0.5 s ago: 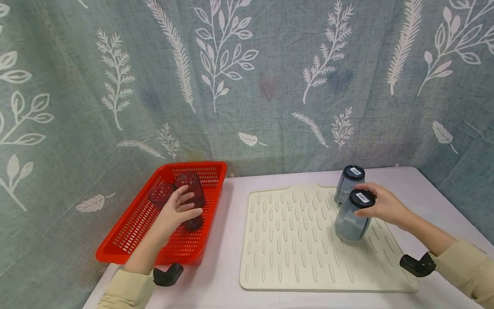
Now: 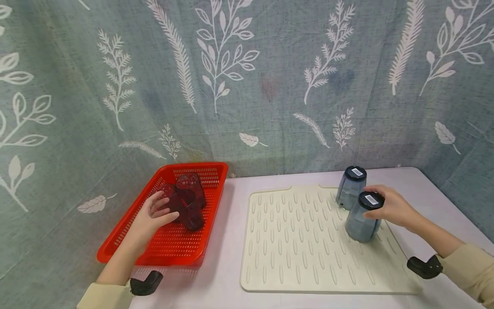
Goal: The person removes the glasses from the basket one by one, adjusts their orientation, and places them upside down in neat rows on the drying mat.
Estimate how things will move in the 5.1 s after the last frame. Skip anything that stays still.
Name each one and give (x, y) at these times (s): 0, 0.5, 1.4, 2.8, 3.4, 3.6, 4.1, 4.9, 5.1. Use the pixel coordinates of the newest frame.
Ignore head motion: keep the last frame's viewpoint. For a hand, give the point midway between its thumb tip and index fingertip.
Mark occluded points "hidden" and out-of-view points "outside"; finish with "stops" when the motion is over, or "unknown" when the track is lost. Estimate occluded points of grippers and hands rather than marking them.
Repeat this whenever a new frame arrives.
left hand: (160, 200) (154, 203) (155, 200) (168, 199) (172, 203) (172, 204) (174, 206) (175, 203) (171, 202)
right hand: (351, 201) (352, 201) (358, 202) (372, 214) (367, 215) (366, 215) (355, 220) (326, 230) (321, 230)

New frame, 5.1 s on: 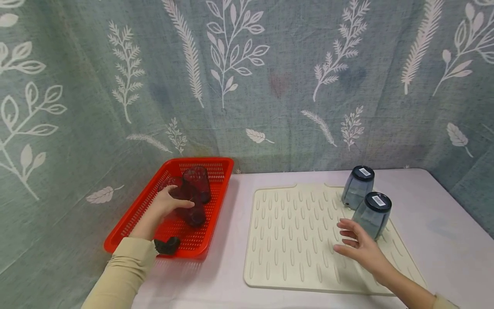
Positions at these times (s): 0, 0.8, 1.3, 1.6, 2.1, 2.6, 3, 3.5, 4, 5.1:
translucent blue-gray glass: (190, 207) (185, 191) (188, 176) (199, 172) (221, 169) (244, 170) (259, 174) (272, 182) (282, 188) (289, 192)
left hand: (177, 195) (167, 179) (170, 166) (178, 162) (200, 160) (216, 164) (230, 170) (242, 179) (251, 186) (260, 190)
right hand: (327, 230) (320, 229) (315, 225) (313, 222) (305, 213) (300, 203) (297, 196) (294, 192) (292, 188) (295, 191)

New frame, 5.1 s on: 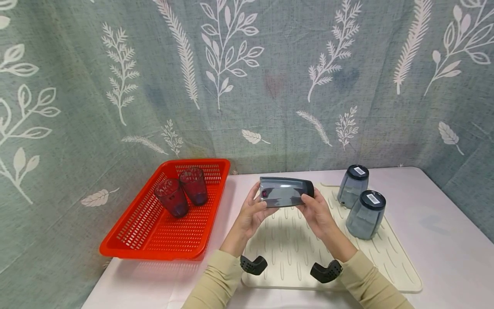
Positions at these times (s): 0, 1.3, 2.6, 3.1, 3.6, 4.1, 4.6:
translucent blue-gray glass: (286, 192) (292, 192) (308, 182) (314, 183) (318, 186) stops
left hand: (256, 191) (251, 195) (202, 172) (185, 165) (182, 166) (178, 167) (171, 166)
right hand: (292, 190) (299, 181) (300, 167) (304, 168) stops

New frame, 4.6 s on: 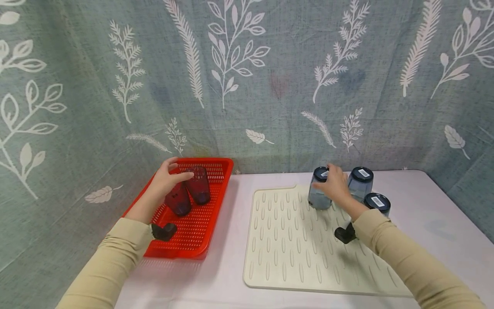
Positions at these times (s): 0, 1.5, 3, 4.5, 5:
translucent blue-gray glass: (177, 199) (177, 199) (177, 196) (173, 196) (168, 192)
left hand: (176, 164) (154, 174) (161, 186) (158, 184) (152, 177)
right hand: (310, 173) (309, 176) (312, 212) (321, 226) (321, 225)

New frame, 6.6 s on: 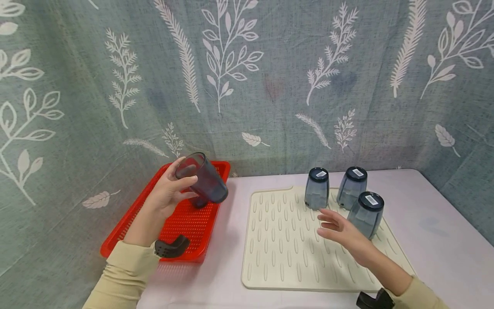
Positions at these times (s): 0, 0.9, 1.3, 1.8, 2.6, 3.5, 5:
translucent blue-gray glass: (203, 179) (239, 184) (248, 188) (258, 191) (276, 198) (282, 200) (296, 198)
left hand: (182, 166) (217, 173) (226, 177) (236, 182) (252, 188) (253, 193) (262, 201)
right hand: (309, 218) (304, 211) (300, 211) (295, 210) (287, 206) (288, 203) (304, 190)

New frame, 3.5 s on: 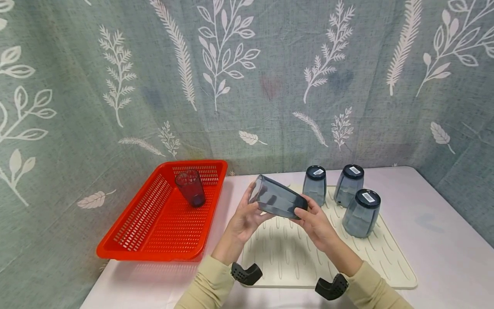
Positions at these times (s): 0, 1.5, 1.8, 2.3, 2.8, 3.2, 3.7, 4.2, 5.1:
translucent blue-gray glass: (279, 198) (293, 197) (298, 199) (310, 203) (321, 210) stops
left hand: (250, 191) (260, 200) (249, 197) (217, 188) (173, 174) (161, 177) unknown
right hand: (286, 202) (301, 188) (304, 187) (308, 185) (311, 189) (311, 193) (311, 196) (312, 197) (322, 192)

